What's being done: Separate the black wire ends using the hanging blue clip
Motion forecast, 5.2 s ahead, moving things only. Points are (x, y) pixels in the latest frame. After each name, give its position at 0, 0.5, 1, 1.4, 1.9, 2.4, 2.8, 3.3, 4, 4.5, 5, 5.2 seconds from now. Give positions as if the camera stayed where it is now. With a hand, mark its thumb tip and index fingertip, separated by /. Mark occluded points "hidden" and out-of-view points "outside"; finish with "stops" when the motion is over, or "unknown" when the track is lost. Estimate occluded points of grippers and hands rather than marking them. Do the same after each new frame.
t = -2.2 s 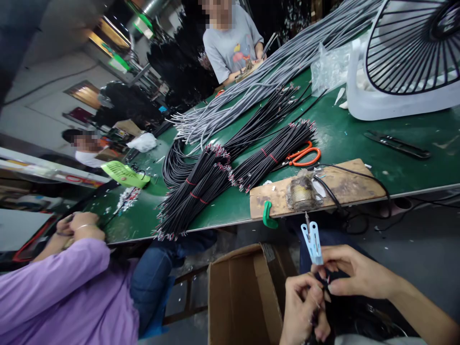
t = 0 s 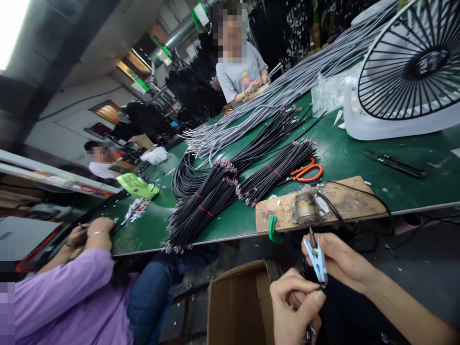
bundle of short black wires: (310, 326) (312, 324) (326, 334) (324, 339) (322, 343) outside outside outside outside outside stops
right hand: (316, 237)/(306, 253) (327, 235)/(312, 253) (311, 296)/(311, 301) (316, 279)/(319, 290) (319, 282)/(318, 291) (316, 285)/(315, 293) (330, 265)/(328, 272) (318, 276)/(316, 284) (316, 291)/(314, 285) (320, 280)/(316, 278) (318, 285)/(323, 296) (327, 279)/(329, 292)

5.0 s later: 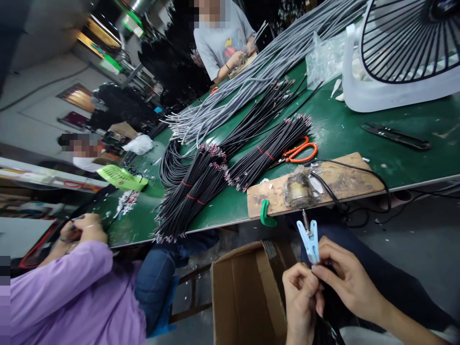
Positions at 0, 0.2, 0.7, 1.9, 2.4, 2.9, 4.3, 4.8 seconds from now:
bundle of short black wires: (322, 322) (321, 321) (323, 322) (321, 307) (318, 312) (319, 329) outside outside
left hand: (313, 275)/(315, 291) (308, 270)/(315, 282) (308, 268)/(312, 284) (323, 272)/(319, 275) (319, 275)/(315, 276) (309, 269)/(306, 277) outside/(259, 314) outside/(269, 328)
right hand: (312, 264)/(317, 274) (321, 258)/(323, 269) (308, 263)/(313, 272) (306, 223)/(303, 242) (328, 223)/(317, 238) (326, 267)/(330, 277) unknown

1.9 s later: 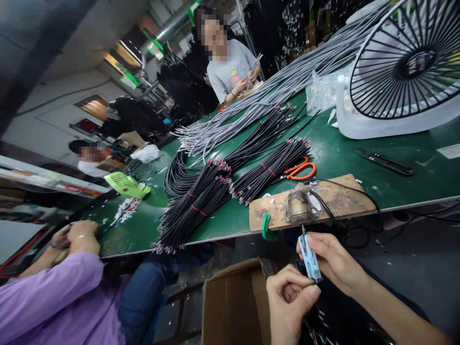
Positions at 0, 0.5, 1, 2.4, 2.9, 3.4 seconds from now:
bundle of short black wires: (318, 324) (316, 329) outside outside outside (294, 319)
left hand: (320, 288)/(317, 292) (316, 291)/(313, 293) (307, 286)/(304, 296) outside/(258, 331) outside (256, 324)/(254, 305)
right hand: (304, 238)/(302, 257) (325, 240)/(315, 254) (323, 286)/(328, 298) unknown

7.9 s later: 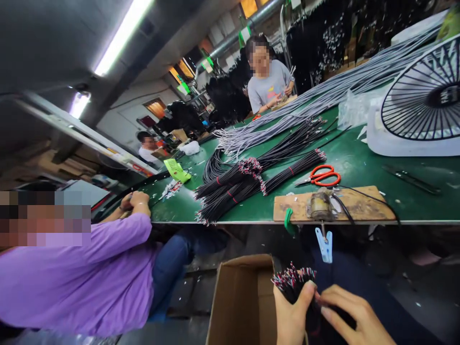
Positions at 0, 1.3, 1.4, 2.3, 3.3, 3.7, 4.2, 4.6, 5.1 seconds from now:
bundle of short black wires: (295, 284) (306, 289) (308, 288) (305, 280) (299, 271) (299, 278) (308, 283) (309, 285) (308, 289)
left hand: (309, 279)/(301, 281) (328, 287)/(326, 291) (331, 287)/(330, 293) (331, 286)/(330, 290) (329, 269)/(326, 271) (329, 278)/(326, 280) (334, 286)/(326, 290) (334, 285)/(325, 292) (331, 287)/(325, 298)
right hand: (322, 312)/(317, 314) (329, 280)/(327, 283) (328, 277)/(330, 286) (331, 279)/(333, 291) (325, 229)/(315, 248) (332, 250)/(327, 257) (330, 271)/(332, 282) (331, 268)/(333, 283) (333, 279)/(330, 280)

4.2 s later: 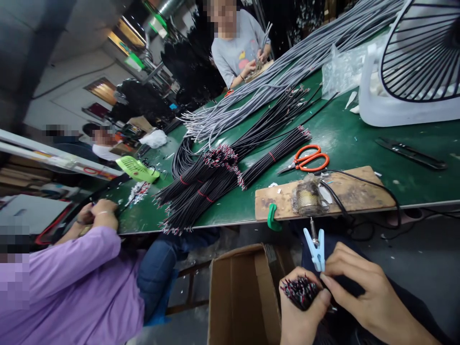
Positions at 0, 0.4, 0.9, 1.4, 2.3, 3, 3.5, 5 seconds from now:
bundle of short black wires: (300, 292) (302, 294) (300, 298) (299, 291) (287, 285) (297, 293) (299, 290) (286, 300)
left hand: (330, 291)/(320, 291) (329, 292)/(320, 294) (325, 289)/(319, 301) (325, 288)/(319, 290) (322, 282)/(315, 279) (324, 292)/(321, 297) (329, 294)/(319, 294) (325, 299)/(315, 295)
right hand: (325, 277)/(328, 290) (325, 273)/(328, 290) (328, 283)/(325, 288) (326, 277)/(324, 288) (316, 231)/(310, 251) (322, 267)/(324, 278) (326, 273)/(329, 289) (316, 233)/(308, 249)

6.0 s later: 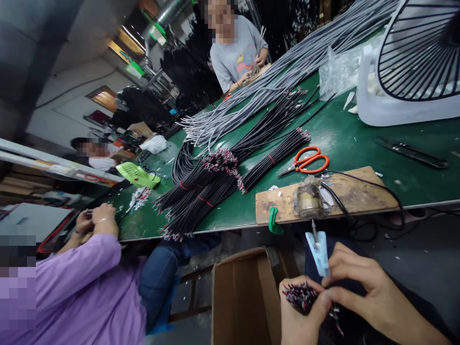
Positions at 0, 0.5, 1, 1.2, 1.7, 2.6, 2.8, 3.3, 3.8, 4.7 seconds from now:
bundle of short black wires: (302, 297) (307, 302) (303, 298) (300, 297) (298, 293) (291, 303) (288, 297) (295, 292) (310, 296) (297, 309)
left hand: (324, 291)/(318, 293) (331, 297)/(317, 297) (327, 294)/(319, 293) (323, 296)/(317, 292) (320, 291)/(316, 291) (331, 308)/(322, 300) (327, 293)/(319, 290) (329, 287)/(327, 288) (338, 295)/(323, 296) (336, 298)/(328, 300)
right hand: (324, 288)/(326, 294) (333, 279)/(337, 296) (332, 277)/(334, 295) (328, 285)/(331, 295) (328, 277)/(328, 289) (321, 238)/(317, 257) (313, 234)/(310, 254) (337, 232)/(322, 252) (325, 283)/(327, 297) (325, 245)/(319, 262)

